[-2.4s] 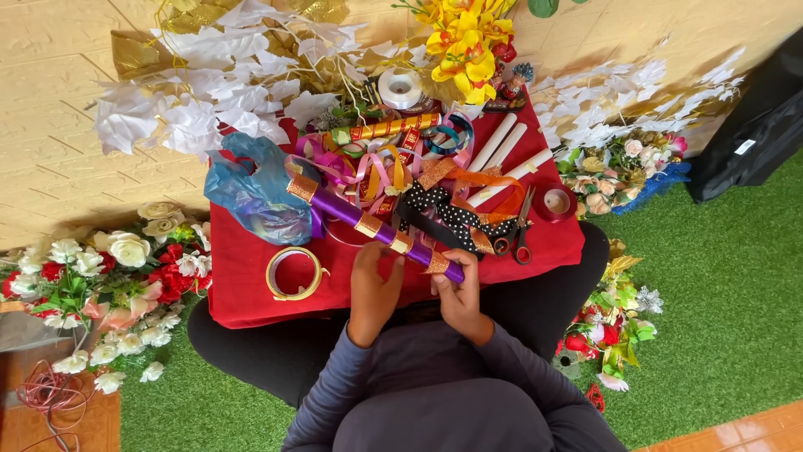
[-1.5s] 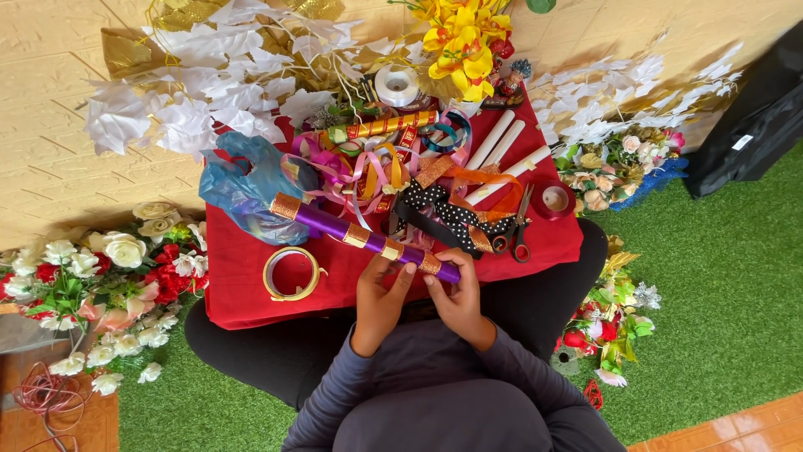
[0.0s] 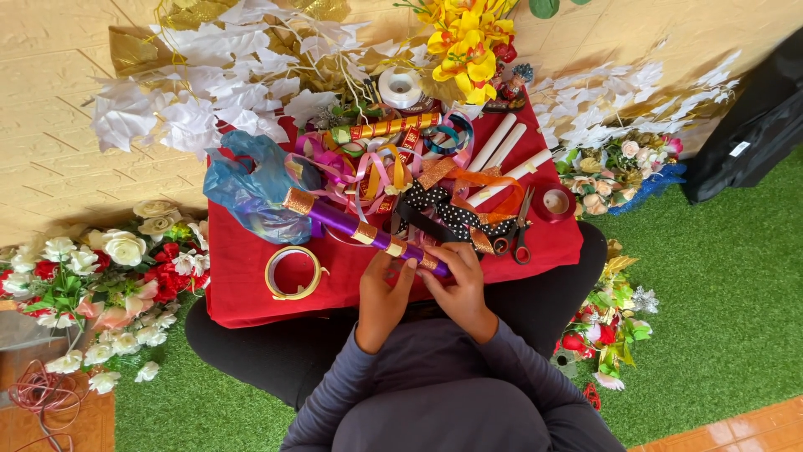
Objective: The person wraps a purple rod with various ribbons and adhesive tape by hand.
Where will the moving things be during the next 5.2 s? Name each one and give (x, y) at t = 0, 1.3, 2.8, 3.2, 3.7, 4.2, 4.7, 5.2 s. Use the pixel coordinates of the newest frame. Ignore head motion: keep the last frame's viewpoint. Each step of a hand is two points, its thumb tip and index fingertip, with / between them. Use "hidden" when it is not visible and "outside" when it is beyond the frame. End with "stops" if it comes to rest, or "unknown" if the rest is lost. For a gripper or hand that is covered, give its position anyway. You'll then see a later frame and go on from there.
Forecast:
purple rod with copper bands: (368, 235) (353, 257) (352, 274) (350, 272) (355, 271) (361, 262) (369, 266) (372, 268)
left hand: (417, 257)/(414, 248) (412, 281)/(406, 269) (418, 279)/(417, 266) (422, 275)/(416, 265) (425, 276)/(416, 269) (419, 277)/(403, 265) (429, 287)/(412, 270) (435, 285)/(424, 268)
right hand: (421, 268)/(427, 247) (428, 291)/(441, 236) (422, 284)/(428, 275) (419, 281)/(423, 278) (425, 278)/(429, 277) (427, 277)/(430, 276) (431, 277)/(430, 271) (428, 272)/(432, 270)

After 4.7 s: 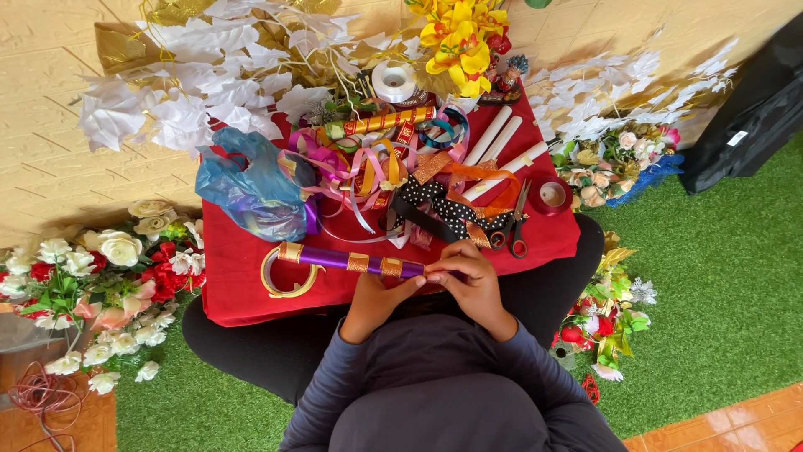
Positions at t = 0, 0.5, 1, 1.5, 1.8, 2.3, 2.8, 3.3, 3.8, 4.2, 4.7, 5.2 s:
purple rod with copper bands: (365, 264) (369, 266) (363, 281) (360, 282) (353, 263) (356, 261) (355, 259) (358, 266) (354, 256) (355, 257) (357, 259) (351, 252)
short copper glitter ribbon strip: (432, 270) (434, 269) (433, 271) (426, 279) (416, 266) (411, 291) (417, 255) (420, 258) (418, 264) (419, 268) (421, 259) (416, 260)
left hand: (426, 284)/(409, 268) (432, 282)/(421, 265) (424, 290)/(421, 267) (412, 296)/(415, 276) (414, 276)/(406, 256) (405, 285)/(391, 268) (417, 266)/(402, 249) (415, 261)/(402, 244) (404, 265)/(396, 265) (409, 261)/(402, 259) (408, 267)/(398, 258) (414, 261)/(400, 247)
right hand: (428, 274)/(427, 269) (425, 269)/(429, 267) (423, 281)/(420, 260) (418, 290)/(412, 270) (418, 282)/(426, 272) (423, 267)/(426, 242) (421, 266)/(419, 263) (423, 267)/(421, 262) (422, 267)/(418, 263) (417, 269)/(420, 264) (418, 267)/(418, 254) (420, 269)/(416, 254)

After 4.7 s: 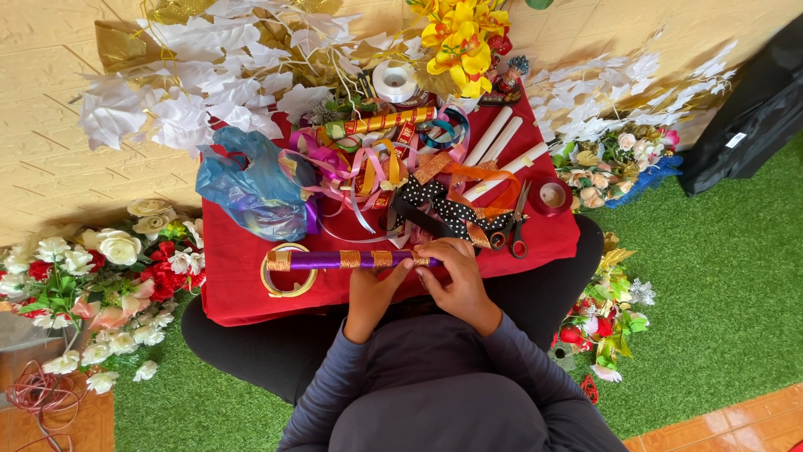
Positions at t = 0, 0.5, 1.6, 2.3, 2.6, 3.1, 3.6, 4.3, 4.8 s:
short copper glitter ribbon strip: (420, 259) (415, 260) (417, 259) (409, 270) (407, 263) (410, 257) (418, 256) (423, 259) (419, 278)
left hand: (408, 266)/(397, 258) (413, 260)/(399, 246) (417, 262)/(404, 240) (415, 252)/(403, 249) (408, 247)/(401, 250) (405, 254)/(397, 254) (414, 264)/(404, 253) (423, 269)/(412, 250) (415, 265)/(402, 244)
right hand: (417, 267)/(418, 253) (420, 269)/(415, 254) (419, 267)/(417, 249) (413, 292)/(421, 246) (408, 276)/(409, 269) (413, 273)/(414, 270) (425, 258)/(426, 259) (429, 250)/(434, 256) (433, 296)/(428, 291)

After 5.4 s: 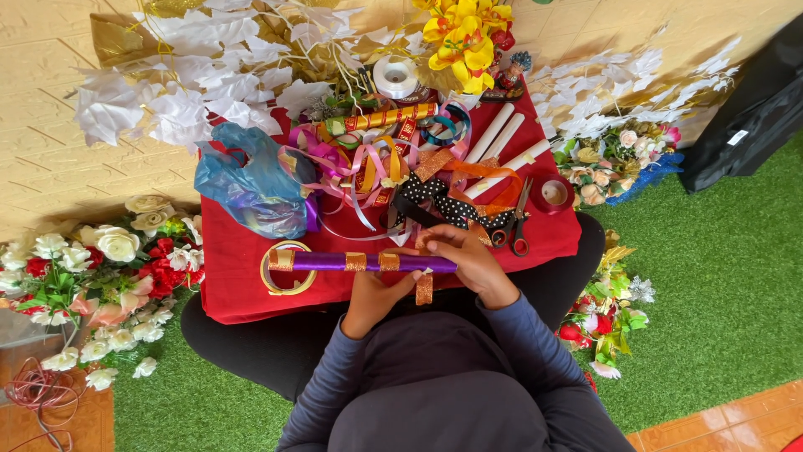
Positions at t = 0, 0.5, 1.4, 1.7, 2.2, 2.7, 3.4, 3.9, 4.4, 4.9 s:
purple rod with copper bands: (363, 261) (354, 249) (355, 248) (357, 249) (359, 249) (353, 241) (348, 243) (359, 238) (361, 281) (365, 289)
short copper glitter ribbon strip: (424, 288) (415, 268) (415, 274) (417, 274) (419, 270) (413, 260) (412, 267) (419, 258) (412, 270) (417, 277)
left hand: (425, 274)/(417, 252) (409, 260)/(403, 260) (408, 255)/(407, 258) (419, 268)/(409, 251) (422, 257)/(414, 252) (416, 260)/(403, 253) (412, 258)/(397, 251) (407, 259)/(403, 253) (405, 282)/(398, 246) (406, 275)/(401, 271)
right hand: (427, 244)/(419, 236) (420, 257)/(416, 251) (423, 267)/(414, 269) (426, 266)/(417, 269) (429, 269)/(419, 250) (417, 266)/(419, 238) (416, 262)/(418, 240) (422, 254)/(426, 235) (419, 268)/(411, 252) (418, 273)/(410, 254)

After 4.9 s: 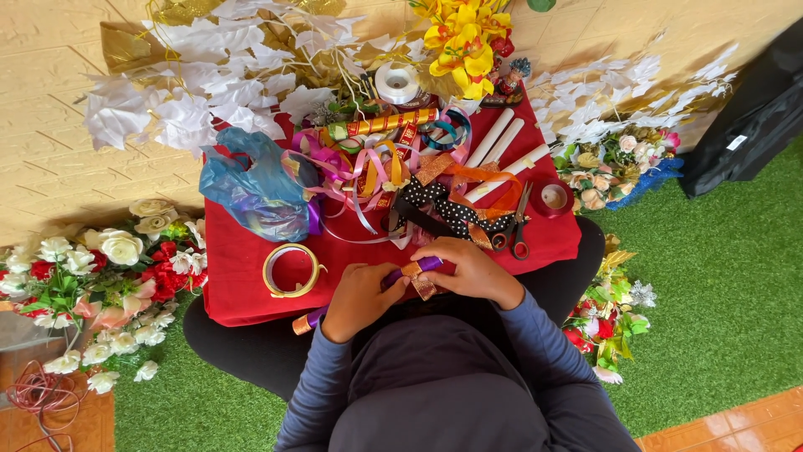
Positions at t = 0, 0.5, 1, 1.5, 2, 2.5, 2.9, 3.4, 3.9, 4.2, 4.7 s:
purple rod with copper bands: (368, 293) (381, 280) (387, 284) (387, 283) (379, 282) (368, 296) (363, 296) (358, 294) (363, 293) (363, 289) (369, 289)
short copper glitter ribbon strip: (419, 280) (406, 266) (400, 266) (404, 271) (412, 279) (412, 277) (408, 267) (407, 269) (405, 261) (404, 260) (398, 260)
left hand: (408, 278)/(403, 275) (402, 270)/(396, 295) (399, 272)/(396, 296) (400, 275)/(402, 298) (394, 266)/(394, 293) (401, 270)/(401, 281) (402, 276)/(392, 273) (398, 281)/(390, 264) (399, 274)/(389, 264) (398, 267)/(388, 266) (406, 273)/(392, 274)
right hand: (420, 277)/(412, 257) (440, 249)/(439, 272) (428, 258)/(426, 275) (417, 261)/(418, 276) (425, 280)/(421, 283) (418, 276)/(423, 285) (413, 273)/(414, 270) (404, 267)/(408, 261) (420, 271)/(421, 268) (416, 285)/(419, 278) (421, 254)/(419, 227)

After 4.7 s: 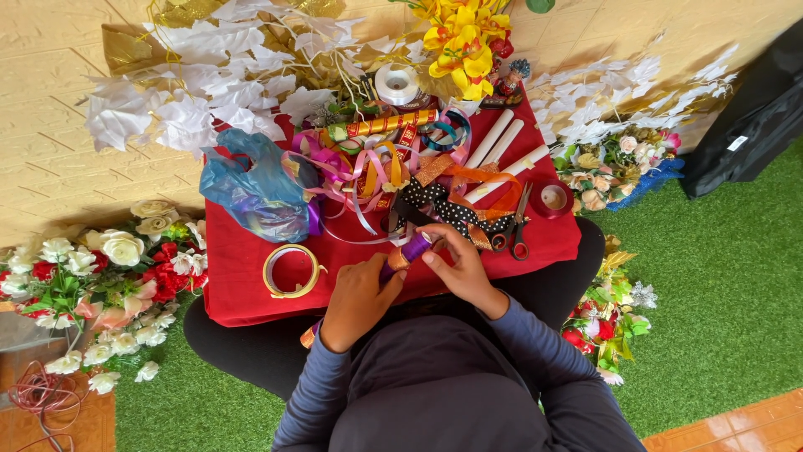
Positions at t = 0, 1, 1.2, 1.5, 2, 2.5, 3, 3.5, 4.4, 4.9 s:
purple rod with copper bands: (369, 289) (381, 279) (391, 275) (391, 274) (386, 269) (388, 270) stops
short copper glitter ribbon strip: (398, 260) (402, 263) (417, 256) (415, 259) (421, 251) (404, 255) stops
left hand: (406, 273)/(392, 274) (403, 282)/(399, 282) (403, 273)/(404, 288) (410, 266)/(402, 287) (403, 260)/(399, 282) (394, 281)/(394, 259) (392, 279)/(393, 245) (412, 265)/(389, 243) (413, 266)/(410, 273) (409, 272)/(392, 249)
right hand: (421, 254)/(419, 227) (415, 271)/(420, 271) (430, 268)/(433, 266) (428, 268)/(430, 267) (438, 260)/(439, 261) (414, 263)/(421, 259) (417, 267)/(417, 264) (417, 261)/(417, 257) (416, 265)/(426, 248) (413, 265)/(431, 234)

